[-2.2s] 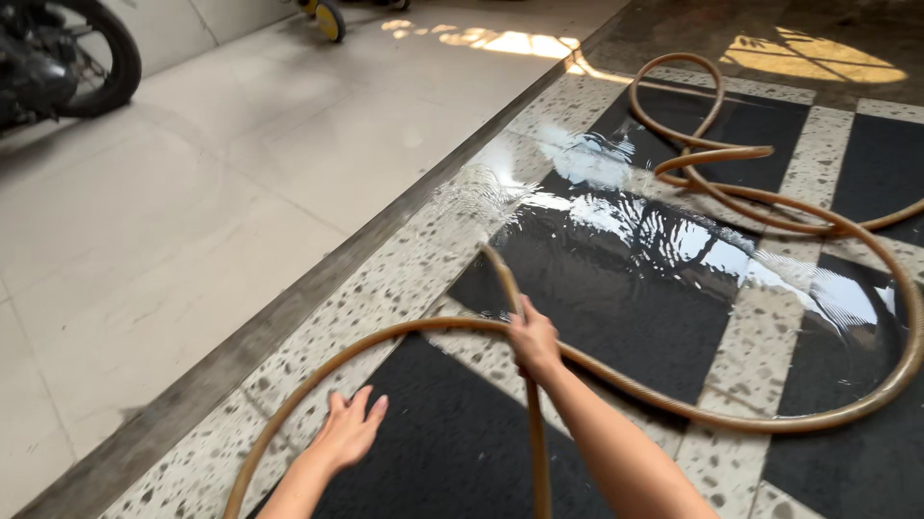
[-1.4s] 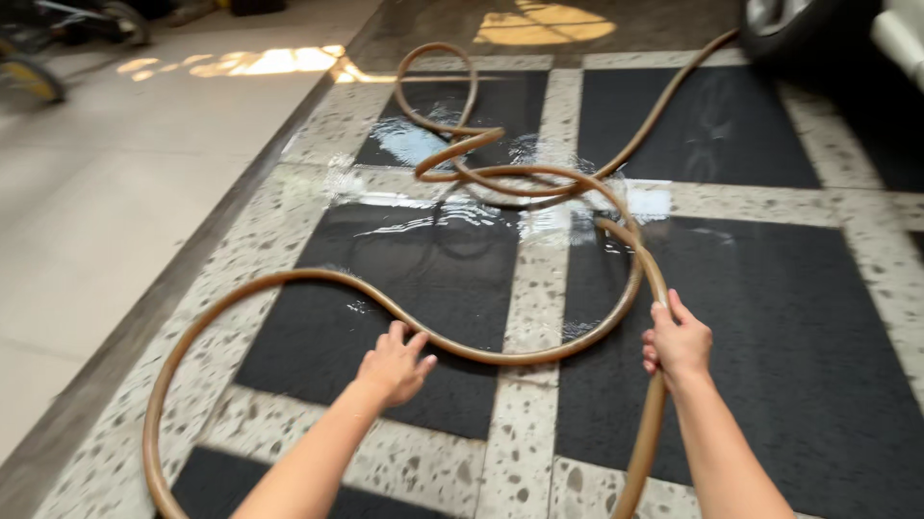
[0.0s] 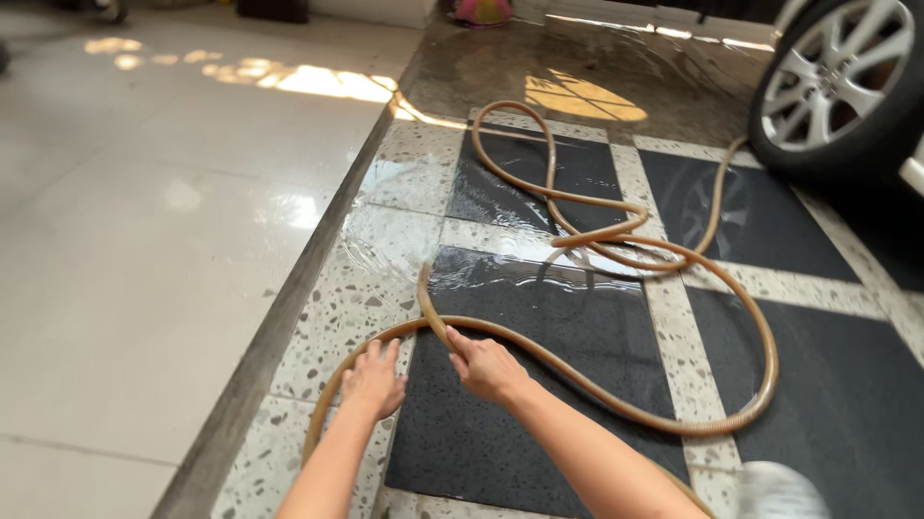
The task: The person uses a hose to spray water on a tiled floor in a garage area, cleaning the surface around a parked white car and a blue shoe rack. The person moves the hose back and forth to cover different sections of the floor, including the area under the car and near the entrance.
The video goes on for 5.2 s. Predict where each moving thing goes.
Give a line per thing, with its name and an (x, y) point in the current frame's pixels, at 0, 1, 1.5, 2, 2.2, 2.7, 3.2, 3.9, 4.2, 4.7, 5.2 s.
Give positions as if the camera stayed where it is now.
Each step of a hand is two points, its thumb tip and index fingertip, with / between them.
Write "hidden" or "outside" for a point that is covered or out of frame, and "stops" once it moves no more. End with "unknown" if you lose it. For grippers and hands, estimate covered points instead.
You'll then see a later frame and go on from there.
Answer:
tan garden hose: (556, 363) (664, 224) (644, 229) (604, 263) (595, 253) (608, 275) (593, 294) (625, 269) (620, 273) (619, 281) (682, 280)
left hand: (403, 380)/(393, 341) (526, 285)/(512, 255) (600, 280)/(577, 283) (601, 350)/(575, 360) (567, 329)/(545, 346) (575, 357)/(567, 360) (645, 354)/(613, 326) (591, 346)/(595, 329) (595, 336)/(601, 320) (762, 334)/(746, 319) (887, 405)/(876, 414)
right hand: (454, 356)/(449, 324) (690, 195)/(680, 180) (685, 225)/(675, 214) (645, 216)/(632, 209) (614, 210)/(603, 202) (644, 211)/(641, 204) (824, 264)/(819, 266) (687, 154)/(685, 140) (694, 154)/(696, 141) (855, 235)/(868, 229) outside

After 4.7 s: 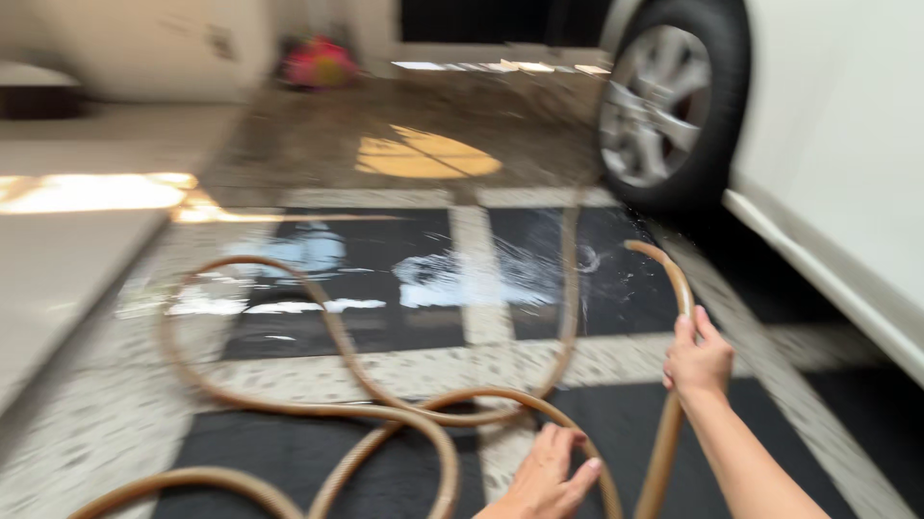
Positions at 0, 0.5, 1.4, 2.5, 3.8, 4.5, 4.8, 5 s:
tan garden hose: (426, 411) (511, 385) (509, 411) outside outside outside outside outside
left hand: (594, 472)/(580, 441) outside outside outside/(585, 506) outside outside outside outside
right hand: (678, 319)/(695, 304) (813, 404)/(802, 416) (875, 310)/(899, 335) (889, 469)/(888, 473) outside outside outside outside

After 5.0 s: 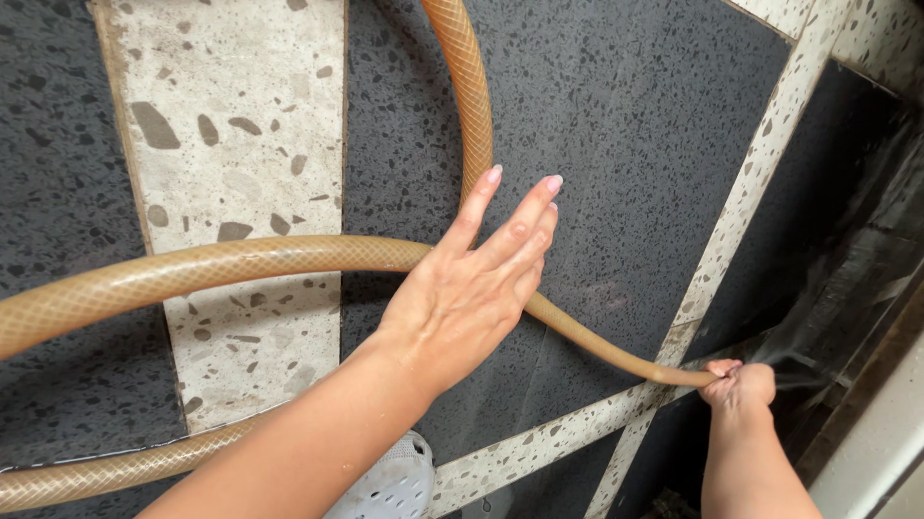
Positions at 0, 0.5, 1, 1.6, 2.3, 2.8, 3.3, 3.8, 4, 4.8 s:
tan garden hose: (404, 255) (409, 277) (400, 280) (391, 266) (364, 203) (439, 228) (434, 223) (434, 205) (430, 194) (221, 446)
left hand: (514, 293)/(528, 243) (509, 302)/(539, 237) (523, 290)/(554, 222) (530, 307)/(554, 217) (561, 218)/(577, 119) (555, 141)/(581, 44) (548, 141)/(571, 40) (580, 144)/(611, 51) (585, 126)/(614, 34) (637, 125)/(676, 51)
right hand: (740, 369)/(740, 365) (779, 346)/(782, 341) (859, 300)/(851, 295) (846, 265)/(845, 278) (847, 224)/(846, 242) (834, 220)/(822, 238) (774, 291)/(753, 291) (805, 294)/(792, 300) (847, 265)/(820, 278) (671, 404)/(668, 410)

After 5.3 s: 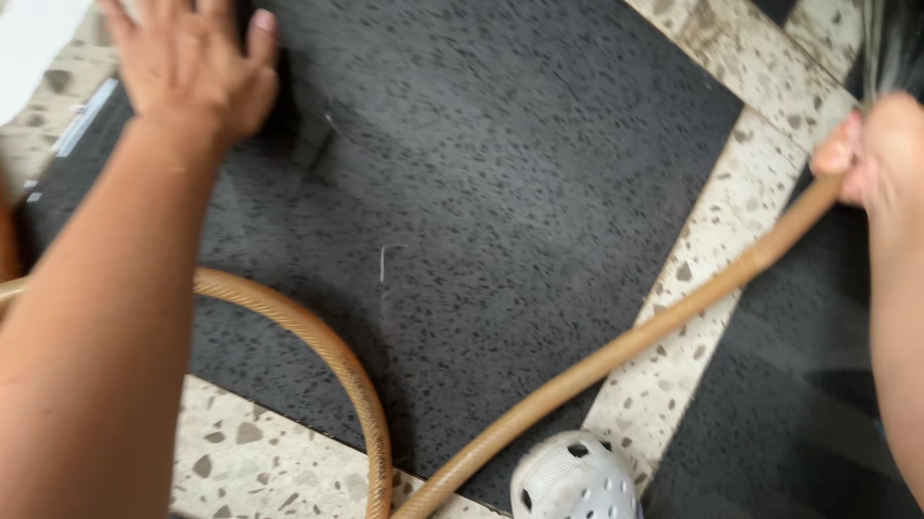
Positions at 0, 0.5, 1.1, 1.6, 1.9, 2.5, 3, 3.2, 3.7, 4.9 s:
tan garden hose: (426, 497) (401, 485) (429, 475) (446, 458) (476, 446) (462, 426) (393, 426) (396, 423) (400, 420) (446, 414)
left hand: (262, 17)/outside (261, 18)/outside (254, 16)/outside (254, 35)/outside (250, 35)/outside (264, 32)/outside (277, 54)/outside (279, 54)/outside (276, 56)/outside (261, 44)/outside
right hand: (867, 111)/(863, 121) outside outside (701, 18)/(688, 56) (822, 176)/(820, 179) (896, 154)/(890, 159) outside outside outside (891, 136)/(859, 146)

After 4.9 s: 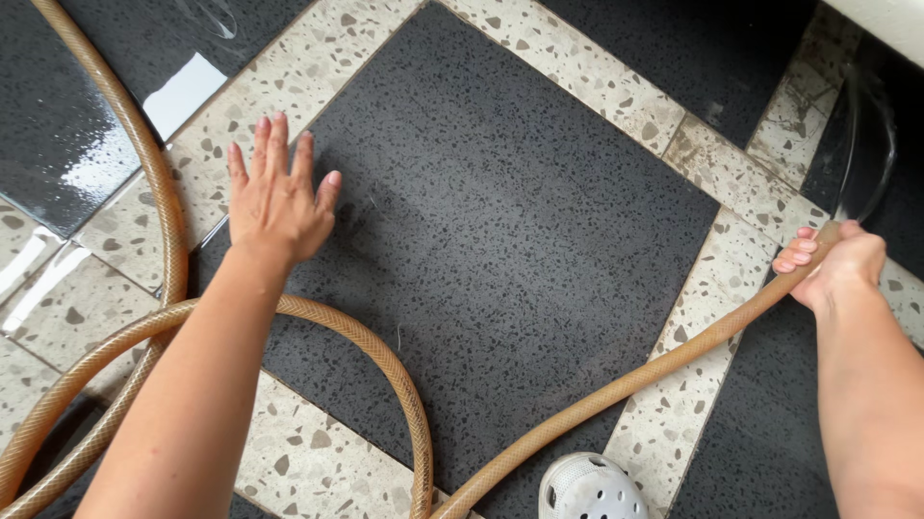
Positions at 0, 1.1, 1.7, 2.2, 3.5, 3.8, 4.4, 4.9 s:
tan garden hose: (465, 497) (101, 243) (59, 221) (59, 219) outside outside (16, 288) (22, 274)
left hand: (336, 172)/(305, 127) (29, 186)/outside outside outside outside outside outside outside
right hand: (844, 228)/(818, 236) outside/(273, 14) outside outside outside outside outside outside

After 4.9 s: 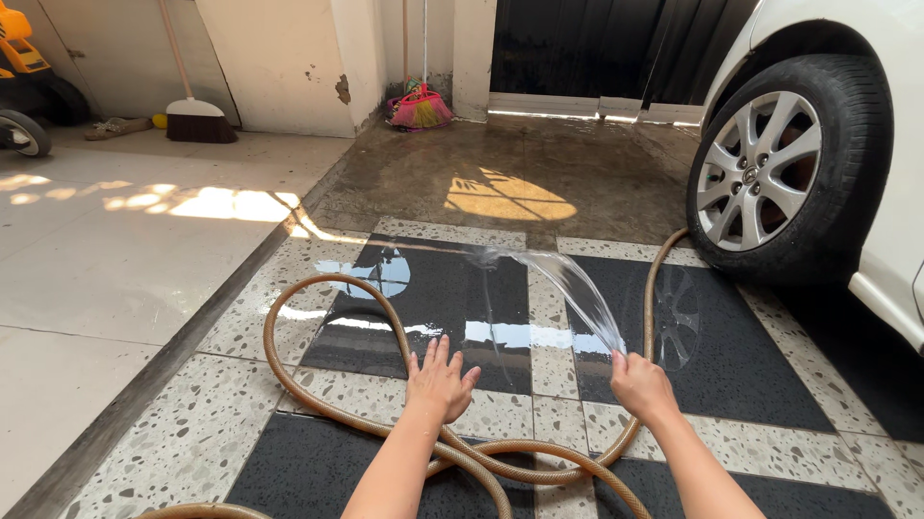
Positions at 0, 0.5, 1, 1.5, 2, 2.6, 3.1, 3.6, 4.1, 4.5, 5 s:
tan garden hose: (498, 447) (503, 450) (508, 451) (506, 451) (509, 446) (500, 445) (491, 447) (496, 437) (470, 428) (495, 283) outside
left hand: (476, 368)/(458, 351) (477, 374)/(458, 356) (477, 376)/(458, 359) (474, 378)/(455, 360) (501, 382)/(484, 363) (494, 386)/(480, 374) (462, 394)/(460, 395) (487, 369)/(482, 383) (588, 405)/(568, 390) (750, 242)/(777, 315) outside
right hand: (618, 352)/(623, 373) (670, 373)/(667, 402) (674, 321)/(666, 355) (687, 345)/(680, 377) (623, 367)/(628, 389) (650, 421)/(657, 444) (519, 445)/(543, 463) (538, 430)/(558, 445) (689, 376)/(701, 406) (674, 117)/(680, 165) outside

